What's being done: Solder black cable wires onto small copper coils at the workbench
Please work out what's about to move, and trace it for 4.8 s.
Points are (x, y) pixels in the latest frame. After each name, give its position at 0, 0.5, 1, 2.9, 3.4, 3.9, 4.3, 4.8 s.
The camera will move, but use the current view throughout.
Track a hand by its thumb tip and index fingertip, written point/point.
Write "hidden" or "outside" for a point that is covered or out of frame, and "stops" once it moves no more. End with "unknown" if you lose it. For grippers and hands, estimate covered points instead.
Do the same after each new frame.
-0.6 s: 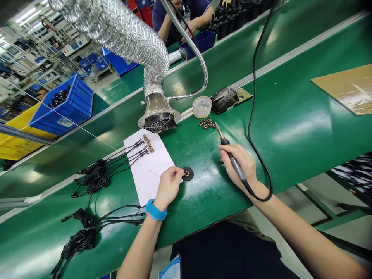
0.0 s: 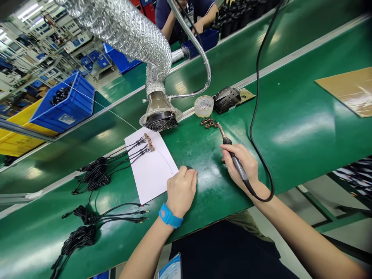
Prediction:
soldering iron: (237, 161) (236, 161) (235, 161) hidden hidden hidden (229, 164) (225, 172)
thin solder wire: (122, 120) (116, 134) (101, 140) (50, 158) (35, 166) (44, 156) (85, 142) (120, 114)
bundled black cable: hidden hidden hidden hidden hidden (68, 234) (83, 217) (111, 207)
left hand: (195, 173)/(195, 174) (187, 181)/(188, 178) (185, 175)/(187, 180) (90, 216)/(89, 219) (69, 213)/(71, 209) (77, 222)/(80, 223) (115, 200)/(119, 197) (181, 185)/(182, 186)

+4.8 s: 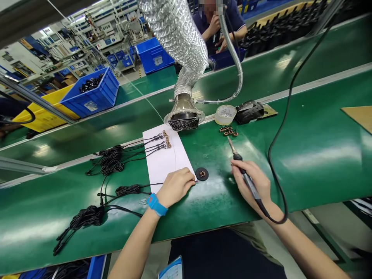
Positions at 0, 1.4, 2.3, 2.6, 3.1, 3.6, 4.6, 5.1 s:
soldering iron: (246, 177) (214, 182) (208, 181) (213, 179) (219, 185) (229, 181) (248, 190) (244, 189)
thin solder wire: (152, 107) (128, 110) (127, 112) (135, 109) (135, 114) stops
bundled black cable: (129, 190) (134, 189) (133, 190) (135, 189) (138, 188) stops
left hand: (197, 183)/(197, 184) (195, 175)/(195, 178) (195, 176)/(195, 177) (197, 177)/(198, 180) (204, 178)/(203, 182) (199, 171)/(198, 174) stops
right hand: (233, 170)/(230, 162) (198, 177)/(201, 170) (194, 175)/(195, 164) (201, 174)/(197, 164) (207, 180)/(204, 171) (217, 173)/(214, 164) (231, 178)/(221, 178) (228, 177)/(219, 177)

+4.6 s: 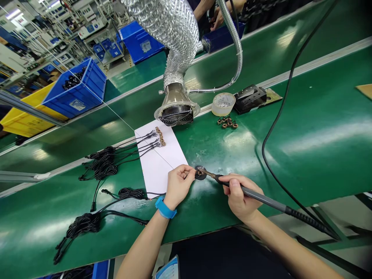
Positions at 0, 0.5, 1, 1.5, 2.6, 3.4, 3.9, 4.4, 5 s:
soldering iron: (250, 192) (246, 191) (211, 178) (210, 182) (249, 201) (250, 197) (231, 188) (207, 183) (209, 188)
right hand: (231, 179)/(220, 180) (227, 177)/(217, 178) (201, 172)/(195, 161) (203, 176)/(196, 165) (227, 187)/(219, 186) (231, 184)/(223, 182) (215, 178)/(211, 172) (201, 178)/(192, 168) (203, 181)/(195, 171)

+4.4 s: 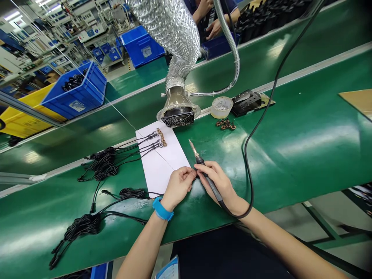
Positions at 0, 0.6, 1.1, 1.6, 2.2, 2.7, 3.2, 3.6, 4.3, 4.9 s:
soldering iron: (209, 181) (211, 185) (249, 207) (245, 206) (250, 209) (250, 209) (250, 209) (252, 206) (238, 192) (218, 183)
right hand: (203, 176)/(195, 166) (205, 179)/(198, 169) (229, 192)/(224, 189) (226, 194)/(219, 192) (230, 196)/(224, 192) (230, 195)/(224, 193) (231, 196)/(224, 193) (232, 193)/(227, 189) (223, 182)/(219, 175) (211, 180)/(205, 166)

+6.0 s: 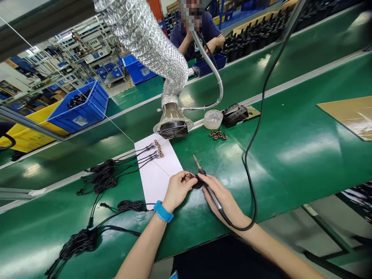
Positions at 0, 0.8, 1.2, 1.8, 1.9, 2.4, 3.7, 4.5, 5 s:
soldering iron: (211, 192) (220, 190) (221, 189) (222, 191) (220, 192) (218, 190) hidden (159, 159) (161, 154)
thin solder wire: (120, 129) (119, 126) (118, 129) (118, 126) (119, 123) (117, 127) hidden (99, 145) (103, 140)
small copper coil: (192, 177) (203, 183) (203, 183) (204, 182) (203, 184) (201, 183) (205, 168) hidden hidden
bundled black cable: (131, 205) (128, 206) (127, 208) (127, 209) (127, 209) (124, 210) (128, 211) (93, 187) (91, 186)
left hand: (198, 180)/(197, 180) (197, 185)/(199, 186) (200, 187)/(198, 189) (200, 189)/(198, 184) (201, 189)/(198, 186) (197, 187)/(193, 189) (136, 211)/(132, 205) (96, 186)/(93, 186) (121, 181)/(123, 178)

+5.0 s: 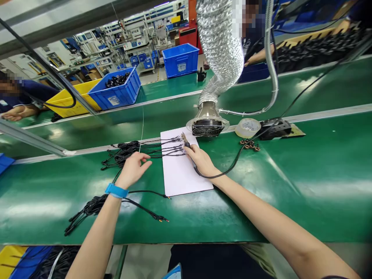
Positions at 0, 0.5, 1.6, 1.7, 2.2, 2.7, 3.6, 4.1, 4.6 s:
soldering iron: (189, 147) (250, 189) (294, 197) (292, 196) (286, 196) (285, 196) stops
thin solder wire: (143, 120) (171, 108) (183, 114) (183, 111) (175, 111) (164, 115) (165, 118) (168, 117) (168, 121)
small copper coil: hidden hidden (237, 158) (236, 162) (224, 175) (220, 178) (222, 180) stops
left hand: (150, 161)/(150, 160) (220, 162)/(223, 168) (240, 161)/(236, 161) (238, 164)/(234, 164) (227, 175)/(221, 178) (223, 180)/(218, 183) (224, 183)/(221, 178) (222, 174)/(220, 179) (221, 171)/(217, 176)
right hand: (192, 154)/(184, 149) (242, 180)/(238, 172) (278, 185)/(284, 177) (277, 184)/(281, 177) (271, 184)/(273, 178) (270, 184)/(271, 178) stops

